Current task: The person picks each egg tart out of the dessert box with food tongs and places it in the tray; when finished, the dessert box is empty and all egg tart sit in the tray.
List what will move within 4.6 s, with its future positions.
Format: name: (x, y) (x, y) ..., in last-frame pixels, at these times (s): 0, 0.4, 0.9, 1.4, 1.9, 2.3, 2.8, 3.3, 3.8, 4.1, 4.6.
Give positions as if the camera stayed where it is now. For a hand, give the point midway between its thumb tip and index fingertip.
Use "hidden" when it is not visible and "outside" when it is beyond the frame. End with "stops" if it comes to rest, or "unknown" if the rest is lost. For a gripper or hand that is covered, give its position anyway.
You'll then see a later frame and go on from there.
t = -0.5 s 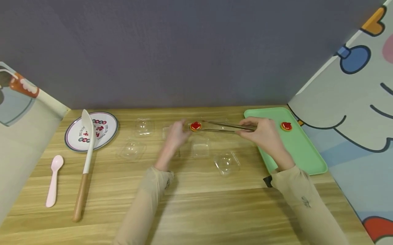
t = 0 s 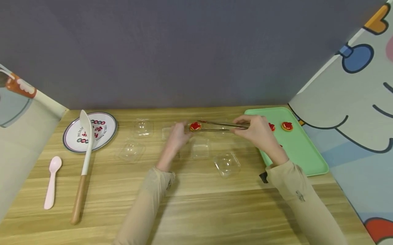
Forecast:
metal food tongs: (223, 127) (221, 127) (220, 128) (221, 128) (242, 130) (275, 140) (321, 158) (328, 163) (328, 164) (330, 166) (318, 160)
red-topped egg tart: (195, 127) (196, 127) (195, 128) (195, 127) (212, 125) (239, 127) (281, 138) (292, 146) stops
right hand: (234, 127) (232, 128) (233, 128) (234, 129) (257, 131) (292, 144) (335, 164) (347, 171) (347, 172) (344, 174) (335, 170)

